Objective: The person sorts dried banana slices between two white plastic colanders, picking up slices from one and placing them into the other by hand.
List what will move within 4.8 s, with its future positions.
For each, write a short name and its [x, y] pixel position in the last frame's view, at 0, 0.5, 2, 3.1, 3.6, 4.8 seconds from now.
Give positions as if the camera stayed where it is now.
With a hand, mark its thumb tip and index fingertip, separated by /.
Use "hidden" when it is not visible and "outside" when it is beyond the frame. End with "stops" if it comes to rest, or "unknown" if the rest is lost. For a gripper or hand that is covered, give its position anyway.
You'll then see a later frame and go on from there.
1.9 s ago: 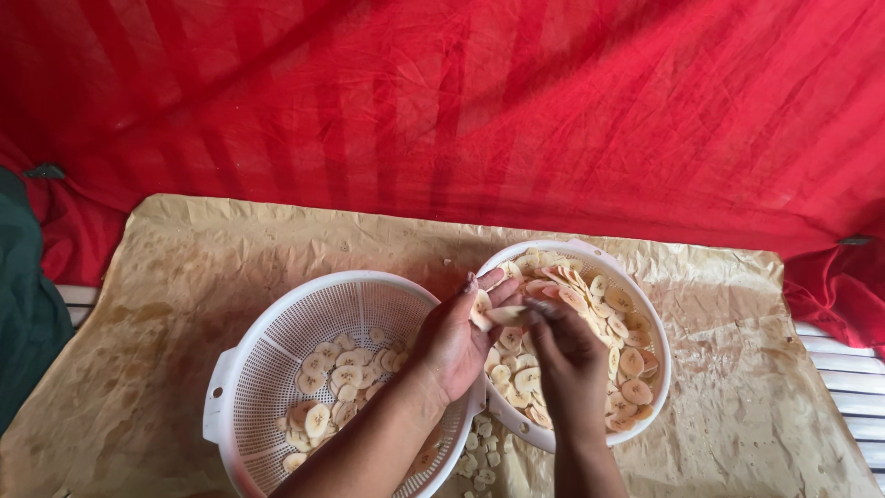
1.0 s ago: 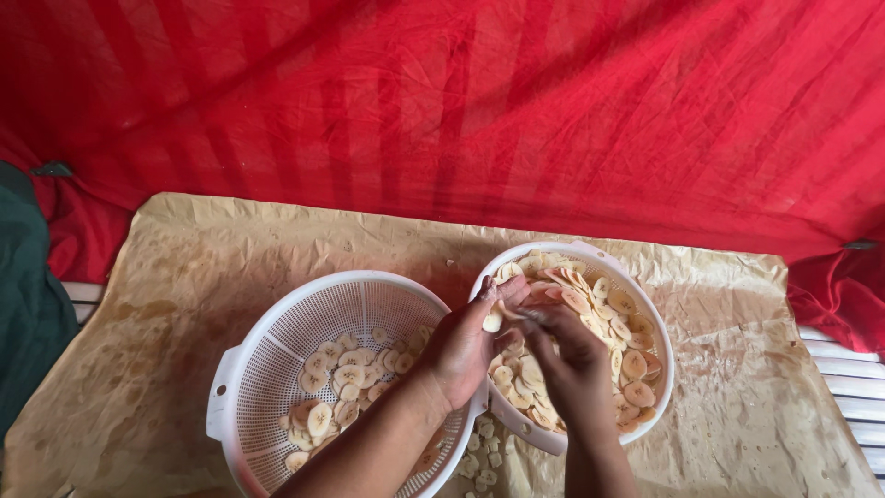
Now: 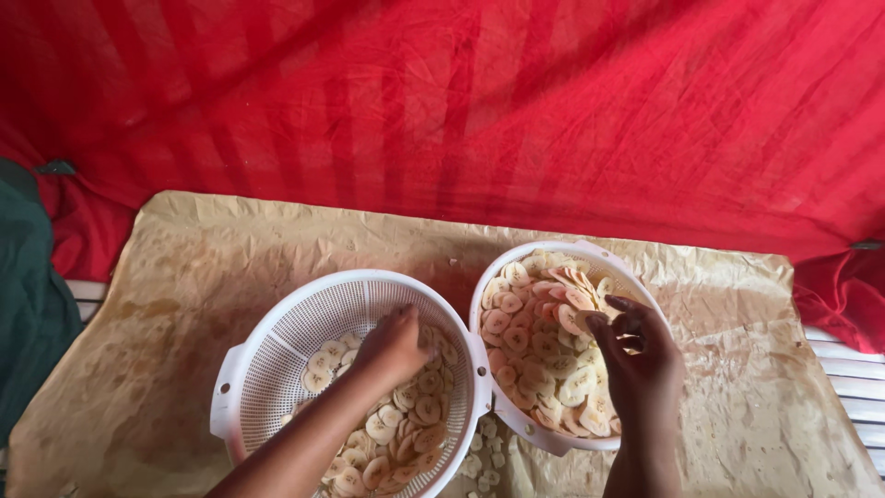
large handful of banana slices: hidden hidden [376, 422] [425, 334] [430, 337] [436, 355]
left hand: [431, 350]/[414, 315] [402, 410]/[409, 359] [365, 453]/[392, 404] [421, 329]/[421, 308] [427, 323]/[418, 301] [452, 336]/[440, 311]
right hand: [594, 323]/[610, 304] [466, 386]/[464, 351] [452, 354]/[445, 330] [452, 347]/[451, 320] [472, 322]/[464, 306] [467, 338]/[462, 320]

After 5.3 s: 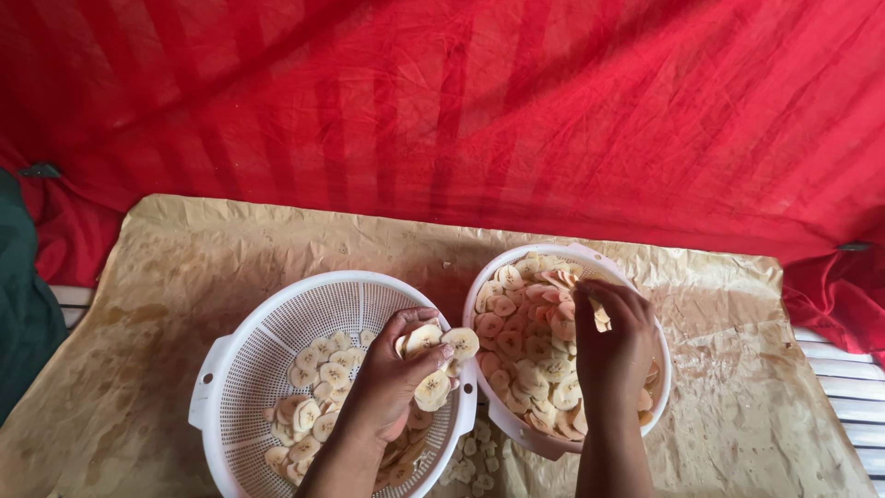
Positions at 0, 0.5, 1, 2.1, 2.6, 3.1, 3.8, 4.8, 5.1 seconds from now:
large handful of banana slices: [436, 360] [431, 362] [423, 335] [429, 334] stops
left hand: [445, 349]/[437, 318] [432, 330]/[438, 317] [414, 334]/[409, 298] [422, 337]/[411, 301] [418, 336]/[415, 299] [429, 338]/[424, 303] [414, 336]/[420, 303] [425, 340]/[422, 301] [422, 336]/[418, 301]
right hand: [583, 290]/[588, 283] [549, 311]/[544, 297] [437, 366]/[441, 343] [444, 370]/[447, 342] [580, 314]/[582, 310] [442, 369]/[450, 347] [555, 322]/[555, 309] [510, 336]/[501, 318] [474, 367]/[478, 338]

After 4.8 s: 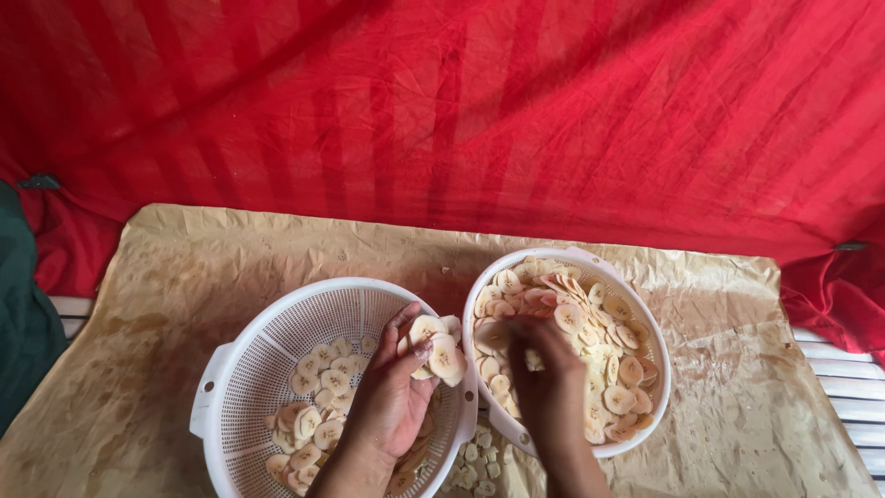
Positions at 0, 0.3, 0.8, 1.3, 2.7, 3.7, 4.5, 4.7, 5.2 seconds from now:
large handful of banana slices: [436, 347] [430, 343] [438, 346] [438, 342] [439, 347] [442, 348] [452, 364] [449, 360] [442, 357]
left hand: [424, 344]/[420, 305] [421, 340]/[416, 305] [423, 341]/[421, 305] [425, 341]/[425, 307] [419, 341]/[423, 305] [430, 353]/[435, 306] [439, 370]/[448, 316] [428, 348]/[443, 311] [423, 344]/[440, 313]
right hand: [508, 339]/[500, 322] [473, 371]/[477, 342] [488, 342]/[479, 331] [448, 381]/[446, 350] [543, 326]/[541, 311] [474, 356]/[475, 322] [553, 315]/[545, 306] [561, 322]/[570, 292] [470, 357]/[464, 343]

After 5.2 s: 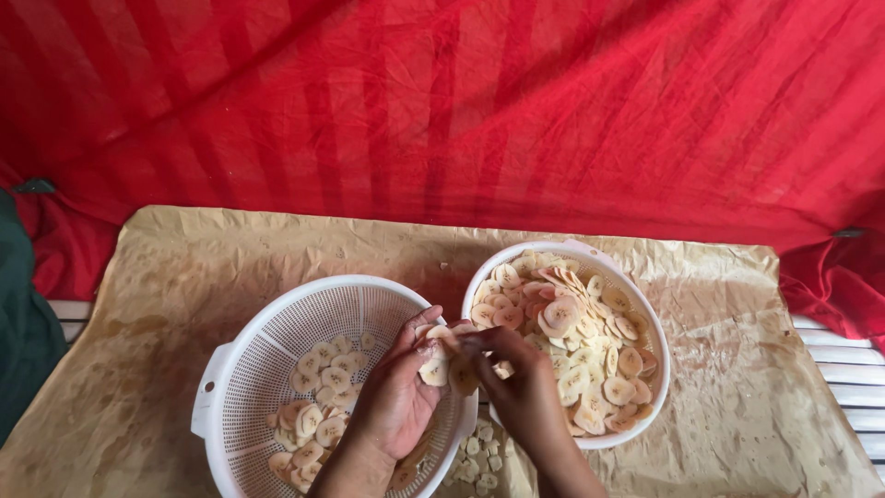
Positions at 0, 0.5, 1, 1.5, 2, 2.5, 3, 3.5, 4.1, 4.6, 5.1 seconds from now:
large handful of banana slices: [442, 357] [447, 355] [445, 356] [449, 368] [449, 359] [444, 358] [460, 360] [461, 363] [461, 370] [463, 383] [451, 389]
left hand: [424, 344]/[440, 312] [422, 342]/[444, 315] [419, 342]/[441, 313] [435, 350]/[458, 323] [423, 341]/[456, 318] [427, 340]/[462, 323] [454, 357]/[470, 323] [465, 362]/[469, 353] [437, 349]/[473, 339] [450, 375]/[480, 346] [446, 362]/[468, 332]
right hand: [471, 356]/[464, 342] [469, 396]/[467, 346] [572, 331]/[587, 308] [459, 370]/[455, 336] [544, 322]/[538, 303] [446, 377]/[451, 356] [531, 344]/[531, 332] [534, 336]/[530, 333] [553, 323]/[544, 321] [492, 372]/[487, 352] [476, 394]/[468, 365]

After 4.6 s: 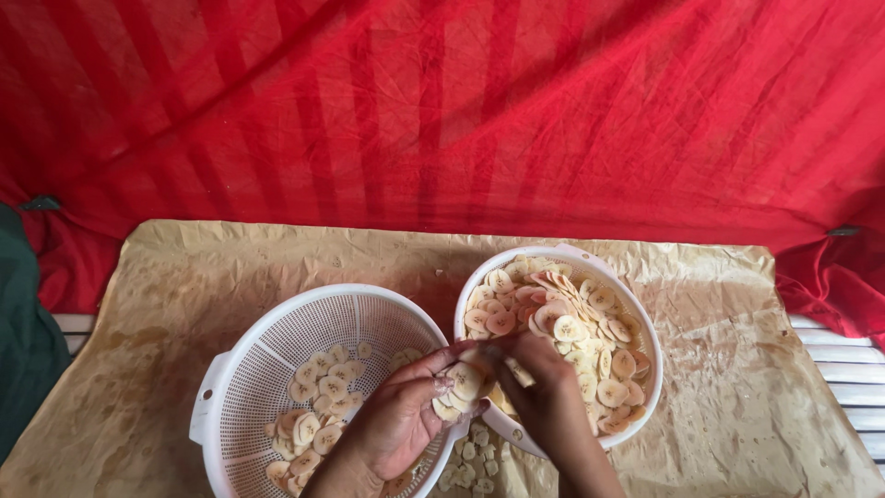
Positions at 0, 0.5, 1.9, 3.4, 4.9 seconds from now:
left hand: [444, 379]/[475, 349] [441, 365]/[462, 335] [452, 376]/[453, 328] [452, 393]/[453, 317] [457, 370]/[463, 346]
right hand: [487, 374]/[481, 355] [470, 397]/[462, 368] [524, 345]/[517, 328] [468, 384]/[465, 352] [492, 369]/[492, 362]

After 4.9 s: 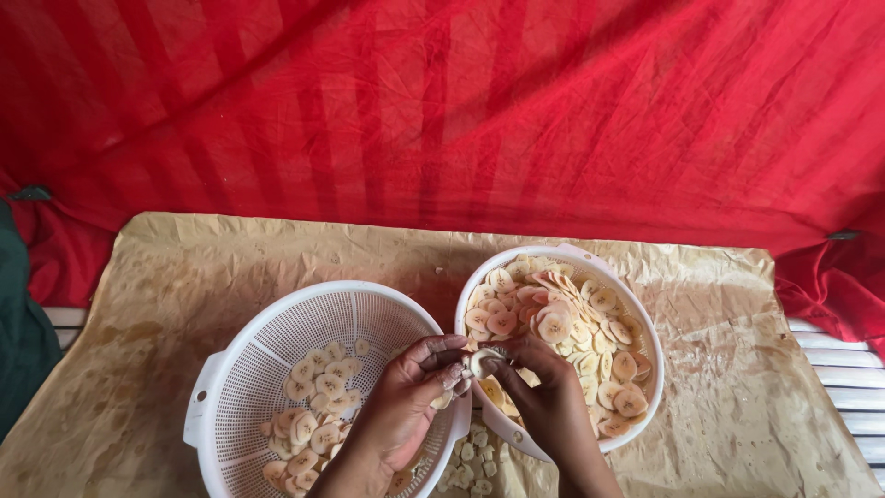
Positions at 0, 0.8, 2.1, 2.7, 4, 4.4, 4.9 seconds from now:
small stack of banana slices: hidden hidden [382, 420] [387, 368] [415, 361] [429, 357] [434, 362]
left hand: [457, 368]/[463, 345] [474, 422]/[481, 415] [375, 439]/[388, 402] [398, 380]/[399, 379] [433, 366]/[437, 357] [423, 364]/[444, 343] [426, 365]/[448, 349]
right hand: [491, 368]/[492, 361] [574, 326]/[580, 306] [487, 423]/[476, 394] [453, 434]/[435, 418] [448, 402]/[441, 362] [559, 308]/[539, 302] [447, 383]/[449, 351]

